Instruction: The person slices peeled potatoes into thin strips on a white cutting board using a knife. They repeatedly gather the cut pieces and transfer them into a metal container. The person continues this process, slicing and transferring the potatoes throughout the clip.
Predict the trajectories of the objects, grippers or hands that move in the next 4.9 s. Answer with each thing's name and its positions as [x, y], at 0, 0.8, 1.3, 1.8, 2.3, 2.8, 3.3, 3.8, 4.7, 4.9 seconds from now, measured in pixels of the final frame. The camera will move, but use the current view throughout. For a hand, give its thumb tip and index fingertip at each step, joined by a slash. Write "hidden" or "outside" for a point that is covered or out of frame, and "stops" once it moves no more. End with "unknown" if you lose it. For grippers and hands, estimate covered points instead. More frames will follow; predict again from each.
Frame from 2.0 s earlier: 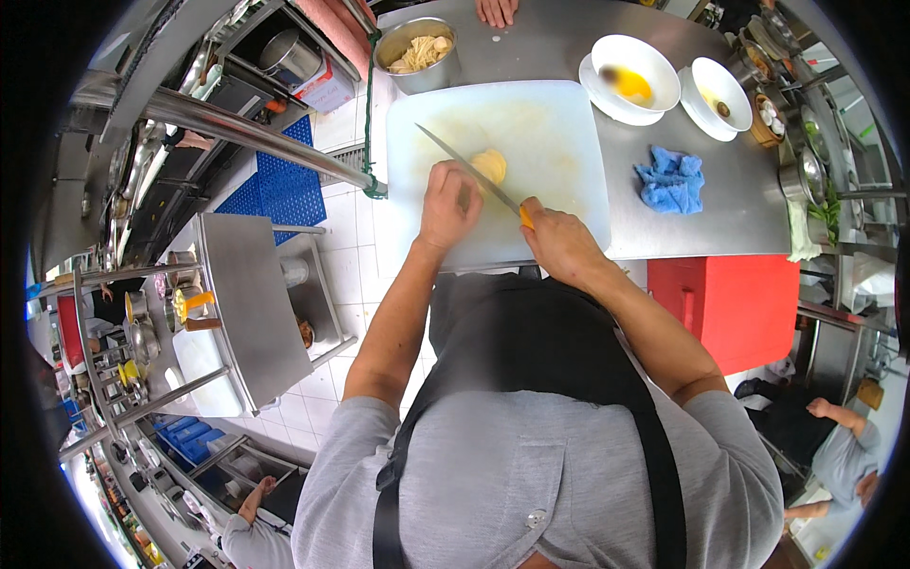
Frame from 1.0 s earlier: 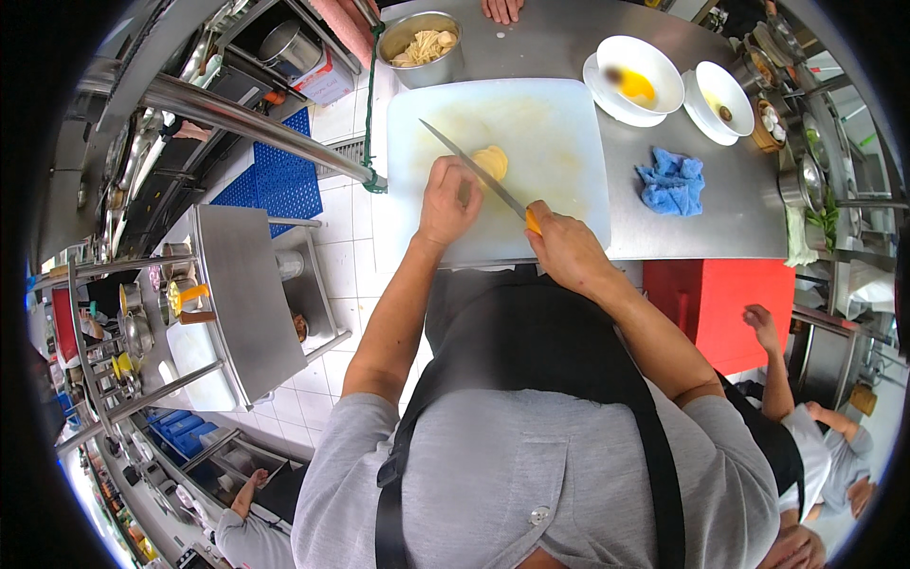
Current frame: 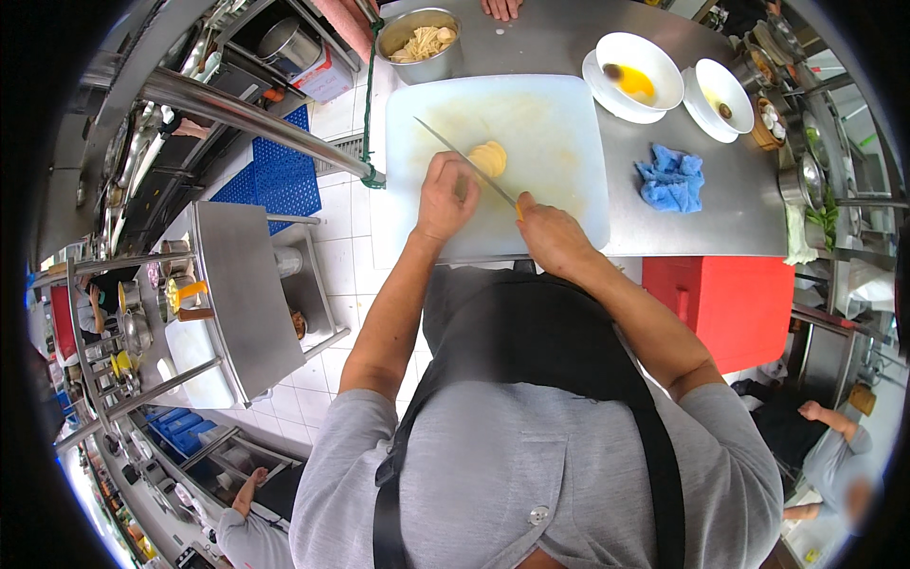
right hand: [526, 220]/[529, 215] [488, 158]/[502, 139] [519, 221]/[527, 209] [526, 220]/[534, 211] [520, 224]/[525, 210] [518, 220]/[526, 204] [522, 214]/[534, 202] [527, 217]/[539, 207] [535, 226]/[546, 218] [534, 226]/[546, 217]

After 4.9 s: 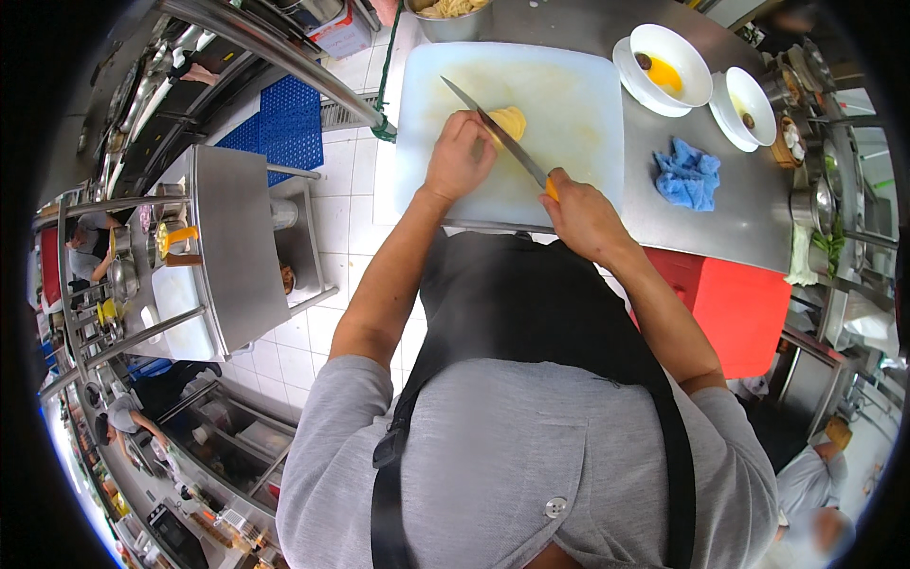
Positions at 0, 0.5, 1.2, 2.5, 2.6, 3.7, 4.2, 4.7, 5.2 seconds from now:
right hand: [546, 199]/[559, 192] [538, 195]/[551, 188] [545, 200]/[558, 190] [535, 193]/[541, 186] [534, 192]/[541, 186] [525, 189]/[535, 176] [537, 187]/[546, 182] [537, 191]/[546, 186] [534, 188]/[537, 182]

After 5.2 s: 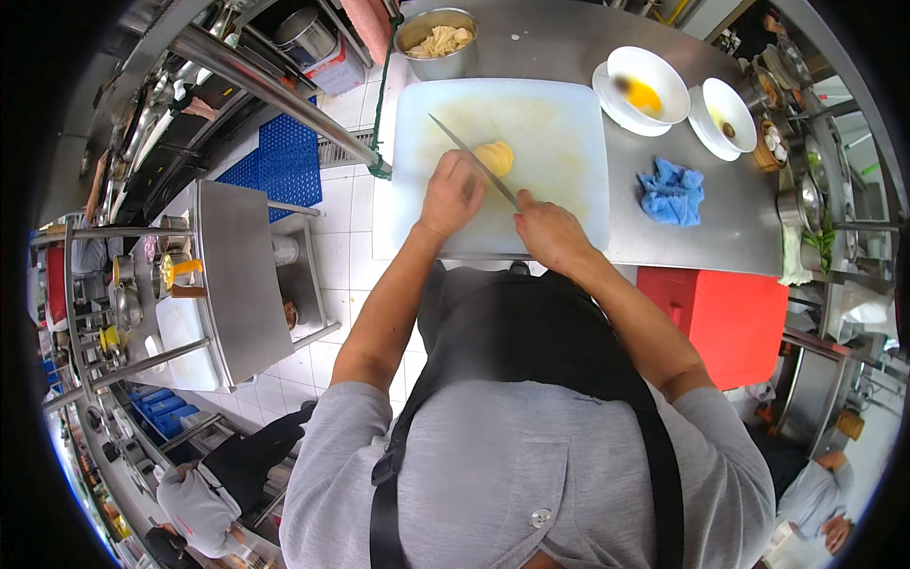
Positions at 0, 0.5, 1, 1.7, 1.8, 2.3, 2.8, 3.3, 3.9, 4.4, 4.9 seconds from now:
left hand: [477, 178]/[476, 173] [477, 178]/[476, 170] [477, 177]/[475, 170] [477, 178]/[474, 172] [477, 177]/[474, 171] [478, 179]/[475, 170] [475, 175]/[473, 170] [474, 174]/[472, 169] [476, 175]/[472, 167] [469, 160]/[475, 150] [477, 148]/[478, 143]
right hand: [524, 218]/[527, 212] [519, 213]/[527, 206] [520, 214]/[527, 205] [524, 216]/[535, 211] [523, 218]/[534, 212] [519, 219]/[528, 214] [517, 216]/[524, 211] [513, 217]/[520, 212] [509, 206]/[514, 200] stops

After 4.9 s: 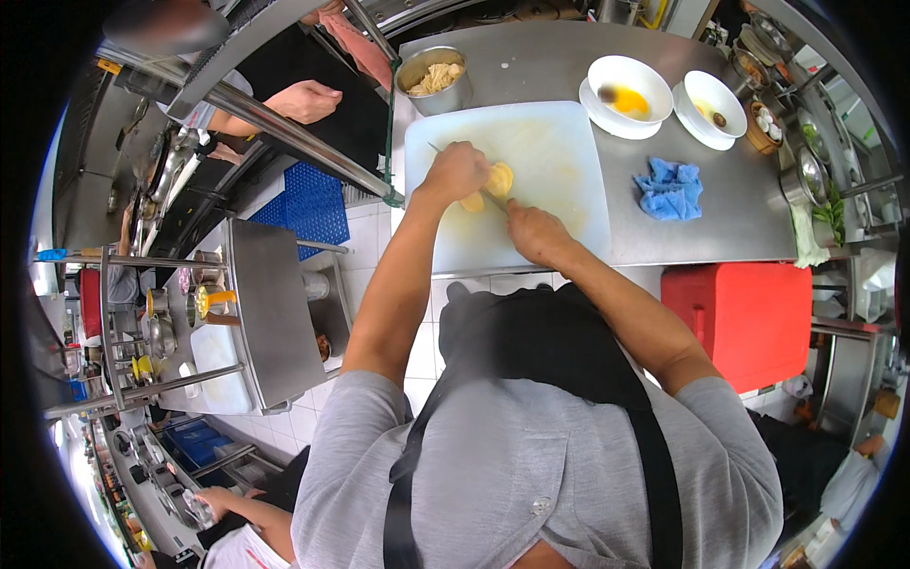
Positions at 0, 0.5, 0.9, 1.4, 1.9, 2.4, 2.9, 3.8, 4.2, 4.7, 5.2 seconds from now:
chef's knife with orange handle: [502, 205] [544, 200] [563, 229] [571, 289] [554, 294] [553, 303] [550, 303] [517, 292] [563, 299] stops
peeled potato chunk: [472, 202] [468, 199] [491, 216] [531, 229] stops
left hand: [481, 172]/[482, 167] [464, 198]/[453, 194] [483, 222]/[474, 208] [524, 213]/[523, 208] [529, 213]/[522, 208] [520, 218]/[513, 213] [522, 215]/[513, 212] [493, 230]/[488, 227] [516, 221]/[507, 219] [529, 222]/[512, 217] [532, 222]/[510, 218]
right hand: [515, 220]/[517, 220] [551, 228]/[559, 221] [567, 262]/[575, 257] [570, 305]/[569, 318] [554, 307]/[556, 321] [555, 316]/[555, 330] [552, 314]/[553, 328] [524, 306]/[532, 313] [566, 313]/[568, 328] [563, 313]/[565, 329] [557, 314]/[557, 328]

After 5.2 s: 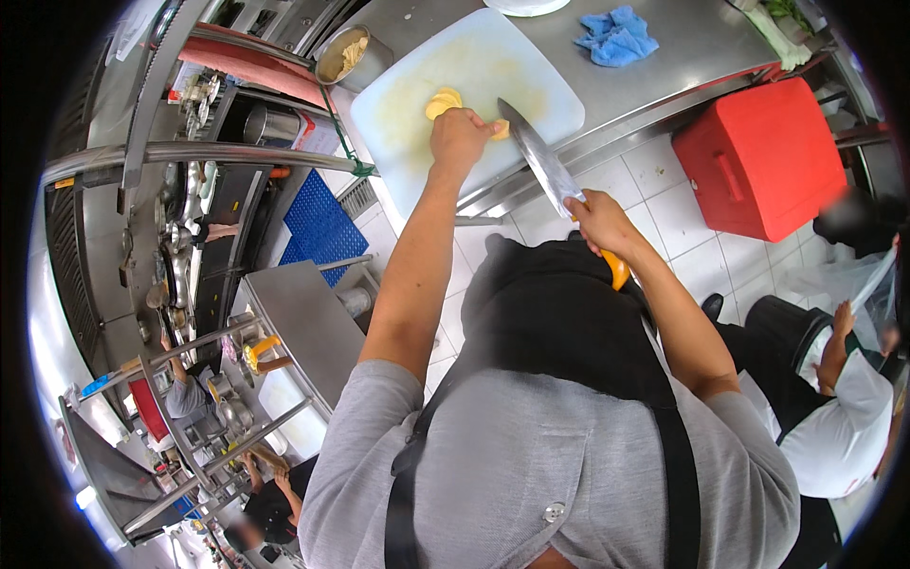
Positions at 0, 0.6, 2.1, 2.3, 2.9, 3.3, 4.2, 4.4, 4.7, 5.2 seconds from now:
chef's knife with orange handle: [562, 188] [555, 187] [536, 183] [541, 184] [544, 187] [542, 190] [552, 193] [553, 194] [549, 195] [521, 200]
peeled potato chunk: [498, 129] [498, 130] [478, 121] stops
small potato slice: hidden hidden hidden hidden hidden hidden [455, 149] [468, 141] [474, 139] [448, 149]
left hand: [501, 129]/[479, 135] [494, 128]/[481, 132] [479, 128]/[470, 131] [462, 128]/[457, 130] [464, 127]/[462, 128] [453, 136]/[450, 137] [455, 152]/[449, 143] [463, 141]/[465, 132] [474, 136]/[471, 126] [449, 147]/[441, 144]
right hand: [567, 200]/[576, 216] [562, 195]/[572, 214] [544, 193]/[556, 206] [551, 194]/[565, 208] [550, 193]/[565, 209] [555, 200]/[571, 216] [565, 204]/[583, 217] [565, 205]/[583, 217] [562, 206]/[577, 218] [532, 210]/[550, 221]

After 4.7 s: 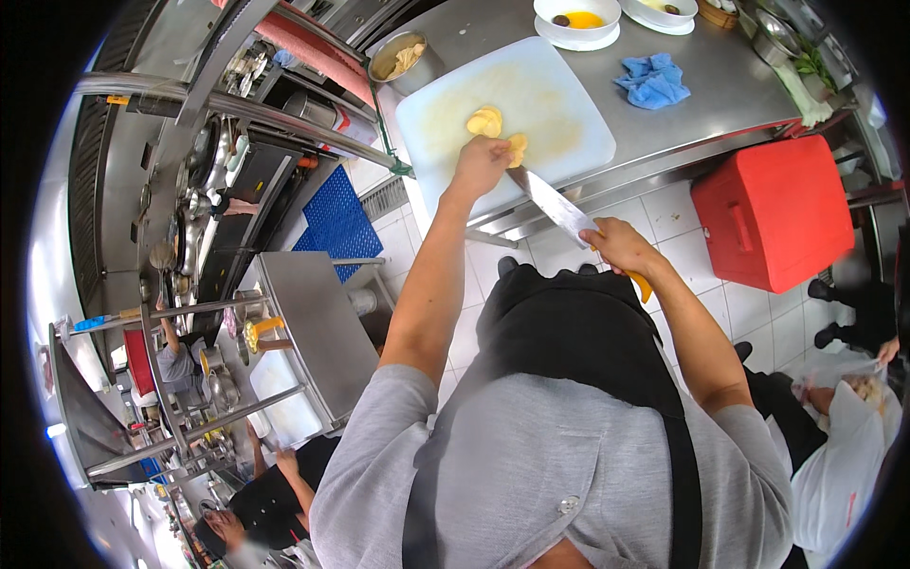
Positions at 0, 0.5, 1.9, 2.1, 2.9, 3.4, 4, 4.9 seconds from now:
chef's knife with orange handle: [573, 220] [547, 221] [590, 192] [587, 192] [591, 210] [590, 213] [585, 210] [571, 207]
peeled potato chunk: [516, 147] [516, 147] [539, 149] stops
small potato slice: [512, 158] [485, 163] stops
left hand: [510, 156]/[508, 146] [485, 163]/[477, 158] [553, 175]/[537, 139] [555, 176]/[538, 139] unknown
right hand: [583, 232]/[595, 246] [556, 232]/[571, 245] [596, 202]/[602, 219] [594, 203]/[601, 220] [593, 219]/[599, 239] [592, 223]/[599, 243] [591, 221]/[598, 241] [577, 217]/[588, 233]

